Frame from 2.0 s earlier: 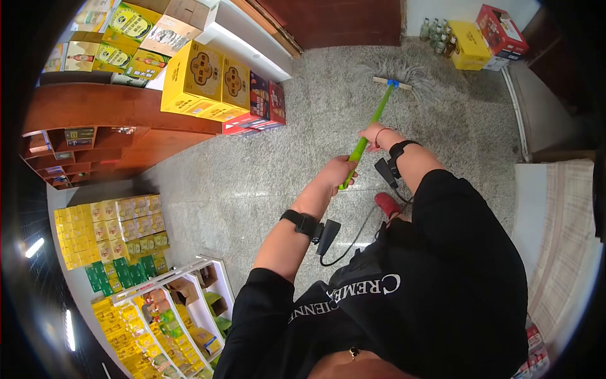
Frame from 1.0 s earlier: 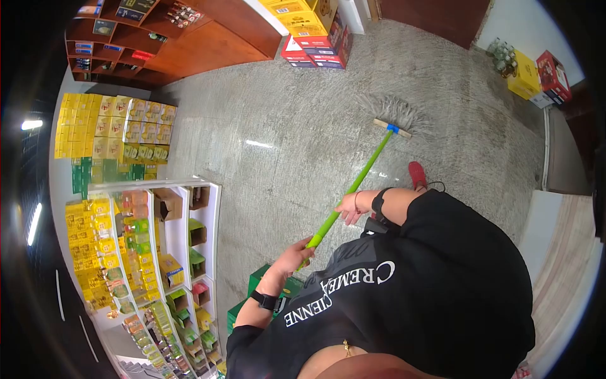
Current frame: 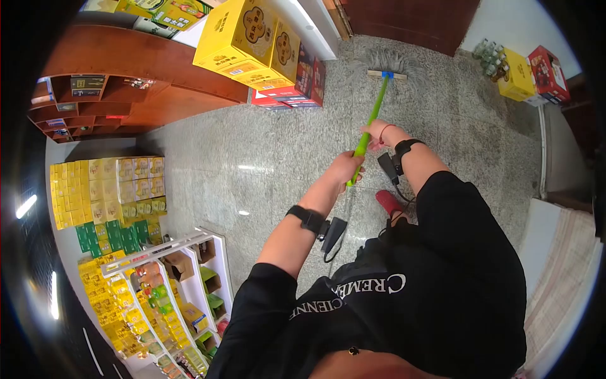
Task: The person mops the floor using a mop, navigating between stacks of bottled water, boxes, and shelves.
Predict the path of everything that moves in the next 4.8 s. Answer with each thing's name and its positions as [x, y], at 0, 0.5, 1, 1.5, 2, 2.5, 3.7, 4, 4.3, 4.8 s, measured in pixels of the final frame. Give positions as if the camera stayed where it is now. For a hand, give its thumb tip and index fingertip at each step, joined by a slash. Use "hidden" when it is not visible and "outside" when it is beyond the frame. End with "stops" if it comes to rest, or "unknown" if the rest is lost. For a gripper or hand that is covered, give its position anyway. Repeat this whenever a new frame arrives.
string mop with green handle: [378, 104] [359, 133] [320, 253] [316, 244] [334, 126] [337, 97] [308, 262] [357, 218] [414, 186] [432, 193]
left hand: [364, 158]/[365, 159] [330, 212]/[331, 209] [291, 327]/[292, 317] [288, 312]/[291, 303] [314, 185]/[318, 184] [322, 147]/[326, 148] [269, 325]/[269, 312] [303, 289]/[305, 275] [372, 242]/[373, 232] [390, 248]/[388, 244]
right hand: [360, 129]/[366, 137] [338, 173]/[345, 180] [306, 294]/[313, 288] [304, 272]/[311, 271] [325, 153]/[327, 154] [327, 121]/[331, 125] [294, 283]/[301, 278] [327, 246]/[331, 248] [384, 192]/[384, 196] [393, 201]/[396, 203]

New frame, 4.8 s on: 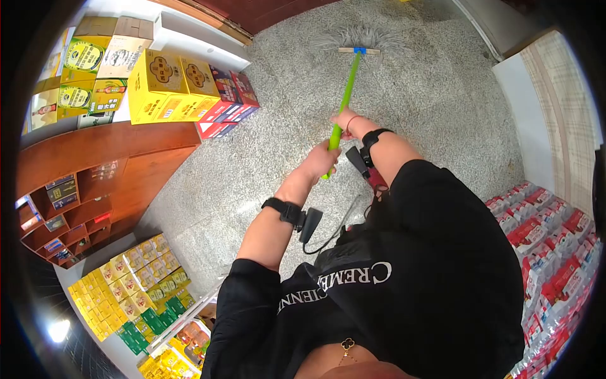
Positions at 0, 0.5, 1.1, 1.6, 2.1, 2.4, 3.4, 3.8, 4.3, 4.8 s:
string mop with green handle: [350, 83] [342, 202] [373, 252] [483, 199] [516, 188] [489, 209] [448, 285] [513, 249] [533, 246] [473, 284]
left hand: [341, 150]/[339, 150] [306, 292]/[302, 276] [320, 324]/[316, 307] [445, 257]/[442, 247] [499, 232]/[492, 230] [446, 270]/[443, 259] [388, 343]/[387, 329] [483, 294]/[478, 288] [511, 281]/[507, 275] [419, 339]/[419, 326]
right hand: [329, 119]/[337, 121] [311, 243]/[319, 244] [333, 283]/[338, 276] [447, 208]/[442, 215] [490, 185]/[485, 193] [444, 221]/[441, 225] [406, 298]/[405, 289] [489, 245]/[483, 246] [513, 240]/[508, 242] [429, 300]/[427, 299]

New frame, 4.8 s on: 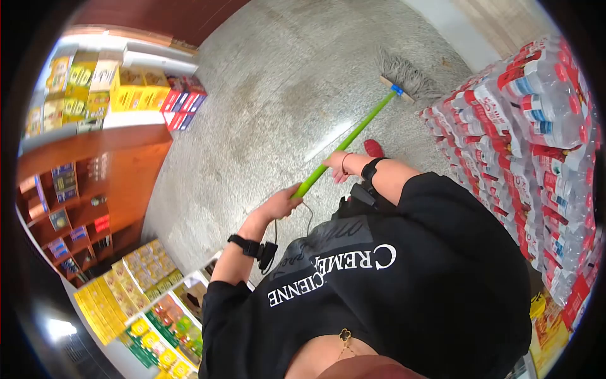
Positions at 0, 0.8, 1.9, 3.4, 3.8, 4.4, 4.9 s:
string mop with green handle: [367, 119] [342, 170] [377, 106] [351, 227] [333, 207] [249, 185] [290, 219]
left hand: [302, 202]/[301, 186] [294, 259]/[294, 244] [358, 171]/[359, 170] [409, 208]/[410, 212] [400, 192]/[397, 192] [293, 168]/[291, 173] [342, 201]/[340, 204]
right hand: [322, 163]/[330, 172] [316, 203]/[322, 203] [357, 139]/[358, 142] [425, 272]/[421, 250] [419, 258]/[413, 234] [304, 205]/[291, 186] [380, 238]/[363, 220]

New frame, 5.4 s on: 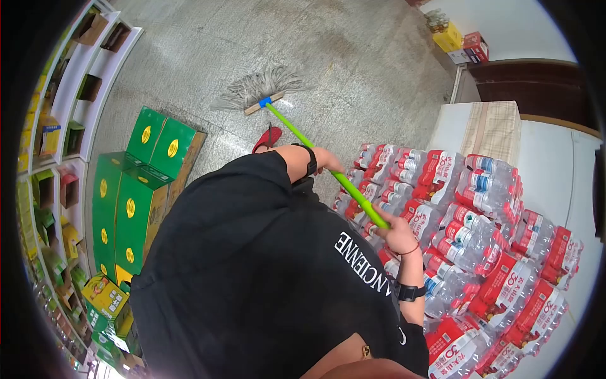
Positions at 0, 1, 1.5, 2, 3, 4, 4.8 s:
string mop with green handle: [294, 130] [192, 54] [219, 108] [274, 196] [309, 60] [300, 233] [356, 185]
left hand: [346, 173]/[334, 171] [223, 70]/[216, 76] [264, 134]/[258, 141] [298, 235]/[291, 232] [317, 92]/[311, 98] [291, 287]/[285, 273] [346, 222]/[333, 220]
right hand: [377, 232]/[377, 207] [225, 96]/[230, 80] [276, 188]/[282, 169] [297, 304]/[306, 290] [325, 126]/[333, 118] [272, 324]/[281, 315] [334, 265]/[341, 257]

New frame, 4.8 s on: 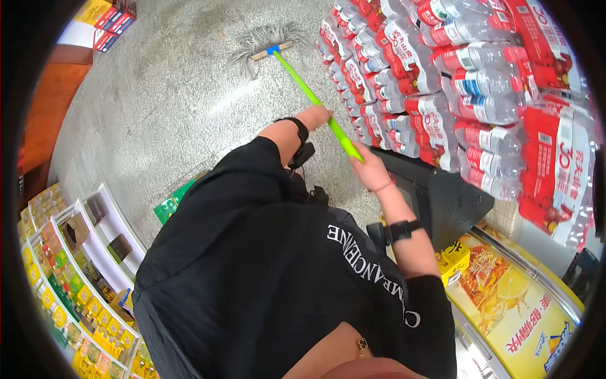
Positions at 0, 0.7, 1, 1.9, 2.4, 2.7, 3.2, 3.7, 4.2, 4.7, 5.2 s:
string mop with green handle: [295, 77] [321, 94] [349, 181] [349, 180] [343, 142] [353, 171] [384, 252] [385, 260] [368, 208] [371, 225] [391, 283]
left hand: [334, 111]/[325, 121] [353, 134]/[339, 137] [376, 221]/[361, 213] [373, 205]/[361, 195] [359, 157]/[344, 158] [371, 190]/[360, 192] [402, 274]/[391, 267] [402, 273]/[390, 267] [387, 216]/[374, 214] [392, 238]/[377, 231] [414, 294]/[404, 288]
right hand: [353, 159]/[355, 145] [375, 186]/[377, 169] [386, 271]/[388, 257] [394, 268]/[398, 255] [378, 218]/[381, 199] [391, 248]/[394, 231] [410, 313]/[413, 302] [414, 316]/[416, 306] [397, 263]/[398, 248] [400, 281]/[402, 266] [420, 320]/[422, 312]

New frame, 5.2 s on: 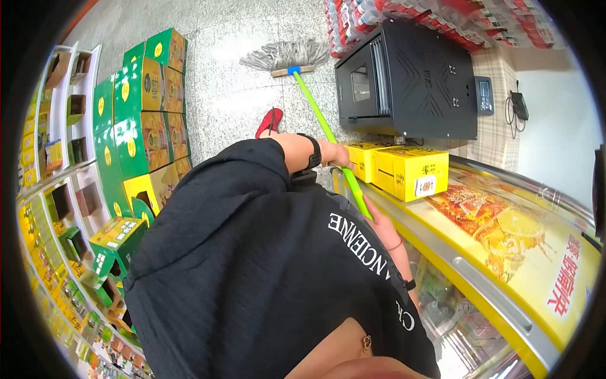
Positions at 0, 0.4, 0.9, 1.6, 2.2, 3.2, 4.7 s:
string mop with green handle: [312, 103] [312, 124] [293, 39] outside [260, 23] outside [229, 14]
left hand: [355, 169]/[338, 162] [347, 186]/[339, 175] [340, 88]/[323, 87] [300, 16]/[292, 17] [221, 95]/[225, 92] outside [163, 88]/[166, 87]
right hand: [362, 217]/[366, 197] [362, 239]/[367, 219] [343, 114]/[345, 101] [292, 23]/[291, 24] [252, 71]/[251, 76] outside [191, 70]/[204, 76]

